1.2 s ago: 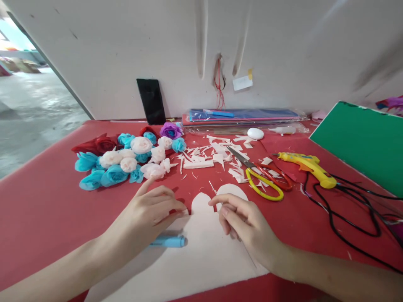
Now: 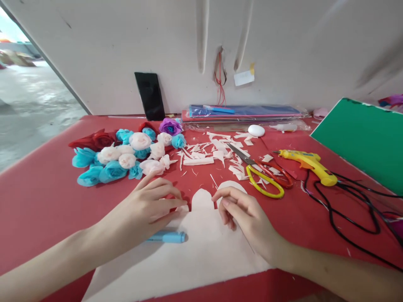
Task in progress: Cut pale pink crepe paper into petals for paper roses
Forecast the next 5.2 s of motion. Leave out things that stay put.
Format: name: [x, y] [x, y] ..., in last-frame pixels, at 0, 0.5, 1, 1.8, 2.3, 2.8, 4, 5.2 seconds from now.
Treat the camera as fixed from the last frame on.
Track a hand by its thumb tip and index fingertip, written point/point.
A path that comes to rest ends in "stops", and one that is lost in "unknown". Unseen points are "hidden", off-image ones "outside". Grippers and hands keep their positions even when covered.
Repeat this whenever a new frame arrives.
small pale pink crepe paper petal: [183, 209] [183, 209] [181, 206] [211, 181] [210, 189] [215, 196] [218, 205] [222, 203]
left hand: [180, 207]/[185, 214] [178, 208]/[182, 217] [174, 195]/[174, 202] [211, 184]/[214, 189] [213, 182]/[213, 204] [214, 189]/[216, 213] [217, 198]/[206, 235] [224, 208]/[225, 215]
right hand: [221, 201]/[214, 205] [222, 201]/[214, 205] [221, 201]/[214, 206] [228, 220]/[216, 201] [229, 219]/[215, 207] [225, 215]/[210, 208] [226, 220]/[225, 244] [232, 226]/[215, 246]

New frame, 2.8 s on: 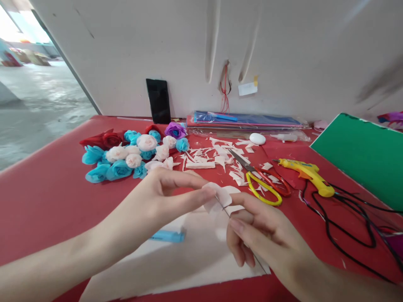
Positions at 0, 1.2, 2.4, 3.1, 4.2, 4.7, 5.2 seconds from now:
small pale pink crepe paper petal: [217, 198] [219, 207] [223, 205] [223, 211] [225, 208] [225, 214] [231, 207]
left hand: [216, 191]/[217, 212] [218, 200]/[207, 232] [224, 209]/[225, 215] [225, 215]/[218, 227] [227, 212]/[226, 219] [222, 211]/[216, 224] [206, 192]/[210, 192]
right hand: [225, 216]/[211, 209] [226, 221]/[223, 243] [231, 227]/[215, 243] [224, 227]/[236, 257] [223, 228]/[236, 257] [231, 234]/[229, 258] [238, 227]/[234, 255]

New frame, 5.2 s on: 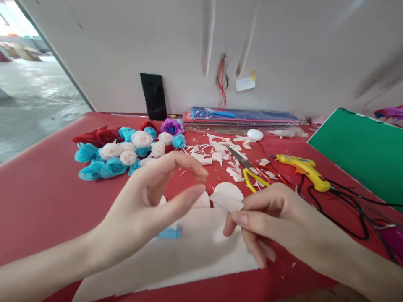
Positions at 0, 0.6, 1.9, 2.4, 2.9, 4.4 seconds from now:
small pale pink crepe paper petal: [226, 202] [225, 211] [217, 207] [217, 208] [218, 212] [222, 201]
left hand: [200, 187]/[204, 188] [205, 203]/[216, 223] [218, 209]/[220, 224] [214, 209]/[217, 222] [218, 210]/[211, 224] [217, 205]/[217, 216]
right hand: [233, 222]/[229, 250] [226, 224]/[226, 258] [224, 223]/[237, 265] [223, 224]/[219, 247] [223, 220]/[233, 249] [220, 213]/[221, 235]

